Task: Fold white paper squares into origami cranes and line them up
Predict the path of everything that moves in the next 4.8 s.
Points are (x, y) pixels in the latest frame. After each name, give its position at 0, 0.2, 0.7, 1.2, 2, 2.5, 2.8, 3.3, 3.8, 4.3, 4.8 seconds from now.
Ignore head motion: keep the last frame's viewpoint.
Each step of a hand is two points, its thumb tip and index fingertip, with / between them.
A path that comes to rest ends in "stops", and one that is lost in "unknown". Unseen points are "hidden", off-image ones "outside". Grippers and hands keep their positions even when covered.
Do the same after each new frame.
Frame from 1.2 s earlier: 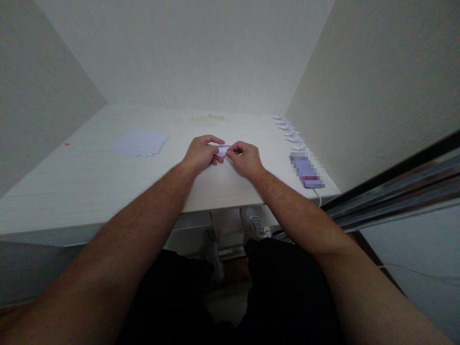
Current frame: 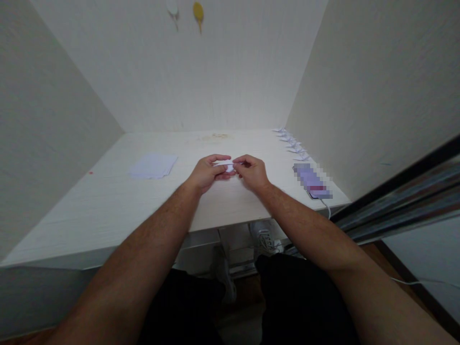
left hand: (230, 168)/(230, 159) (230, 166)/(230, 159) (230, 162)/(228, 164) (231, 166)/(227, 164) (232, 168)/(230, 160) (234, 168)/(229, 162) (233, 169)/(229, 162) (233, 167)/(231, 160) (234, 165)/(231, 164) (233, 165)/(231, 168) (233, 166)/(230, 169)

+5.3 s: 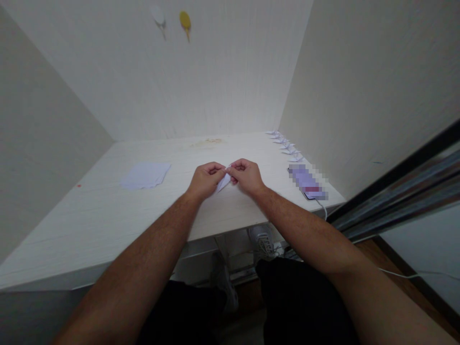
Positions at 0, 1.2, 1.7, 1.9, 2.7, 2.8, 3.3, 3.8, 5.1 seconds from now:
partly folded white origami paper: (224, 179) (224, 173) (227, 172) stops
right hand: (223, 169)/(231, 169) (228, 168)/(232, 170) (229, 167)/(233, 169) (229, 168)/(234, 169) (230, 164)/(233, 166) (226, 165)/(231, 166) (228, 165)/(232, 168) (230, 164)/(232, 167) (233, 160)/(237, 164)

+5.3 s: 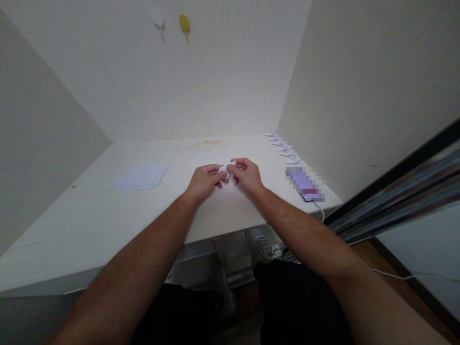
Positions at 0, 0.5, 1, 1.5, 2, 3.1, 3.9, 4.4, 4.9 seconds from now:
partly folded white origami paper: (226, 171) (225, 170) (224, 167) (222, 172) (221, 173) (221, 175) (216, 168) (216, 168) (211, 169)
left hand: (230, 174)/(228, 171) (226, 174)/(224, 174) (221, 167)/(218, 168) (221, 166)/(216, 170) (221, 167)/(219, 171) (220, 167)/(214, 170) (211, 159)/(206, 166) (216, 164)/(212, 164) (209, 160)/(207, 168)
right hand: (227, 166)/(232, 163) (226, 167)/(229, 169) (229, 167)/(232, 169) (222, 177)/(226, 182) (220, 177)/(224, 185) (219, 175)/(224, 182) (258, 162)/(273, 157) (213, 165)/(218, 173) (213, 172)/(218, 177)

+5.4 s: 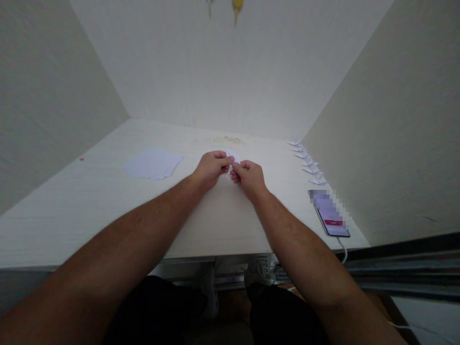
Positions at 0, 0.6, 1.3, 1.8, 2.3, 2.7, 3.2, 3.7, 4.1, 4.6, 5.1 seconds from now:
left hand: (236, 160)/(228, 162) (235, 158)/(228, 162) (238, 163)/(232, 166) (234, 156)/(233, 161) (227, 151)/(228, 158) (226, 152)/(226, 157) (232, 158)/(224, 164) (234, 161)/(227, 164) (230, 154)/(222, 159) (238, 165)/(234, 167) (237, 165)/(234, 168)
right hand: (231, 161)/(235, 168) (232, 165)/(237, 172) (230, 167)/(234, 178) (232, 169)/(236, 176) (232, 170)/(236, 176) (230, 170)/(234, 177) (231, 168)/(236, 175) (230, 168)/(234, 173) (235, 167)/(239, 175) (242, 164)/(240, 162) (239, 166)/(239, 166)

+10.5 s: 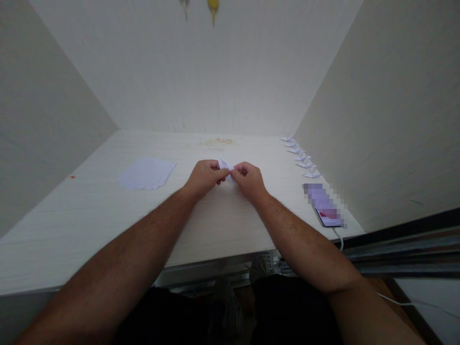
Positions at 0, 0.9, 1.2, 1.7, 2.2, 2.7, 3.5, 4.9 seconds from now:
partly folded white origami paper: (226, 169) (228, 171) (228, 171) (228, 171) (228, 171) (229, 172) (228, 172) (225, 186)
left hand: (229, 173)/(226, 177) (227, 176)/(224, 177) (226, 175)/(225, 174) (227, 175)/(229, 169) (230, 175)/(229, 170) (231, 176)/(231, 169) (232, 175)/(230, 170) (226, 178)/(224, 179)
right hand: (231, 171)/(233, 173) (231, 171)/(233, 174) (230, 172)/(231, 174) (229, 174)/(232, 175) (229, 175)/(232, 175) (230, 173)/(233, 174) (231, 171)/(233, 174) (225, 178)/(229, 183)

